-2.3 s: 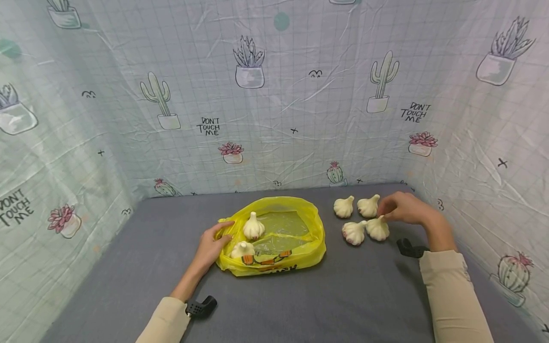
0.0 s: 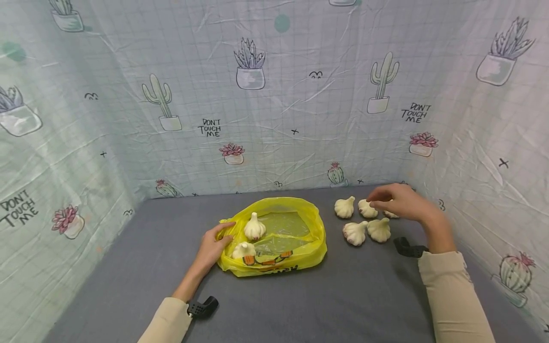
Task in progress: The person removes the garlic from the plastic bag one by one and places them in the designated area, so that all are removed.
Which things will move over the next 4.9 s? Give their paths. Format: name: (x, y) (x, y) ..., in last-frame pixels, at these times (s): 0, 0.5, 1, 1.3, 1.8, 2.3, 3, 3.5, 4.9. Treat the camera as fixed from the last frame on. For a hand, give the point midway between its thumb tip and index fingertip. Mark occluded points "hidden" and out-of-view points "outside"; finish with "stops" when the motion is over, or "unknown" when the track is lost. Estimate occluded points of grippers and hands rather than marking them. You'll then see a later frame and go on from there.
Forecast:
right hand: (367, 204) (354, 202) (345, 203) (341, 203) (322, 204) (290, 205) (263, 209) (255, 213) (257, 220)

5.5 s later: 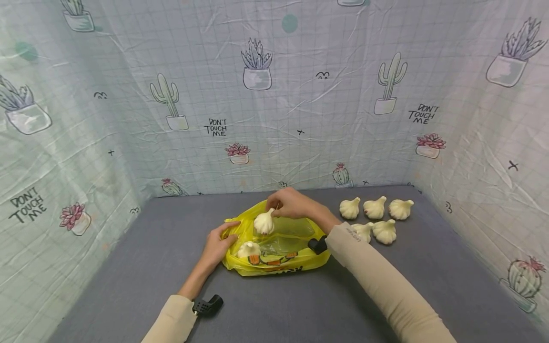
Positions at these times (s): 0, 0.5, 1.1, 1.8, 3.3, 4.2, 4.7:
white garlic bulb: (264, 223) (269, 219) (277, 214) (291, 212) (322, 210) (330, 208) (340, 205)
right hand: (266, 214) (272, 210) (283, 207) (299, 206) (331, 204) (339, 203) (350, 199)

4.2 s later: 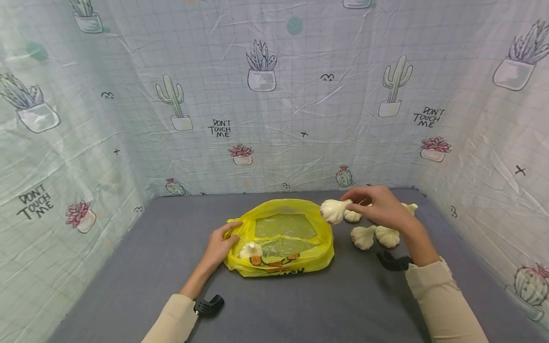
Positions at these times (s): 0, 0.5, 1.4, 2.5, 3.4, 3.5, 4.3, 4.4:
white garlic bulb: (333, 211) (343, 207) (353, 203) (377, 199) (387, 201) (386, 201) (392, 202) (392, 202)
right hand: (342, 205) (353, 202) (364, 198) (390, 194) (400, 196) (400, 196) (406, 196) (406, 197)

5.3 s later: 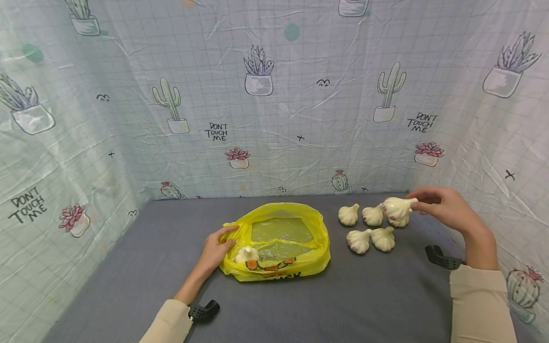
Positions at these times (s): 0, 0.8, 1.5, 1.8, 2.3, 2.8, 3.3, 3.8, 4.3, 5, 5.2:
white garlic bulb: (396, 208) (408, 217) (409, 227) (410, 231) (408, 234) stops
right hand: (408, 202) (418, 208) (417, 218) (418, 223) (413, 227) (413, 225) (411, 224) (413, 220) (412, 214) (400, 208) (394, 206)

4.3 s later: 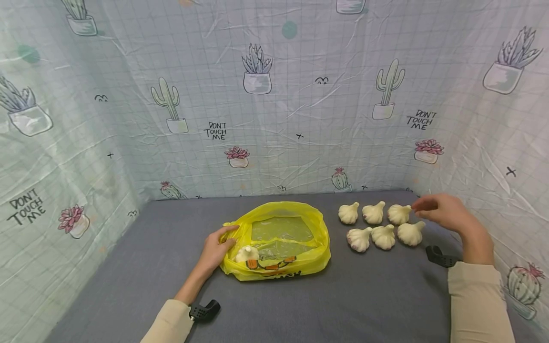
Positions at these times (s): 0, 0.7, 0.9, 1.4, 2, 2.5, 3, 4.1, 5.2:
right hand: (412, 212) (400, 206) (395, 204) (380, 201) (357, 203) (323, 212) (287, 221) (244, 248) (243, 251)

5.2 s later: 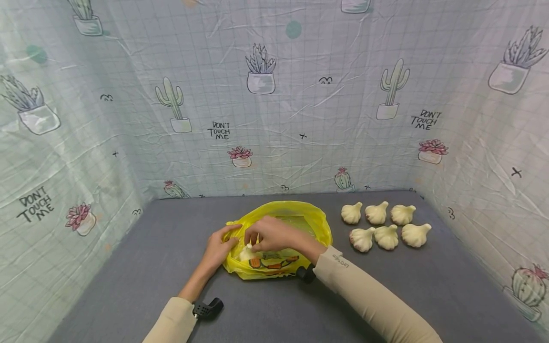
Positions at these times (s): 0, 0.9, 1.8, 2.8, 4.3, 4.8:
white garlic bulb: (249, 252) (260, 241) (285, 221) (328, 222) (355, 249) (358, 258)
right hand: (246, 250) (259, 233) (290, 216) (336, 216) (361, 240) (364, 249)

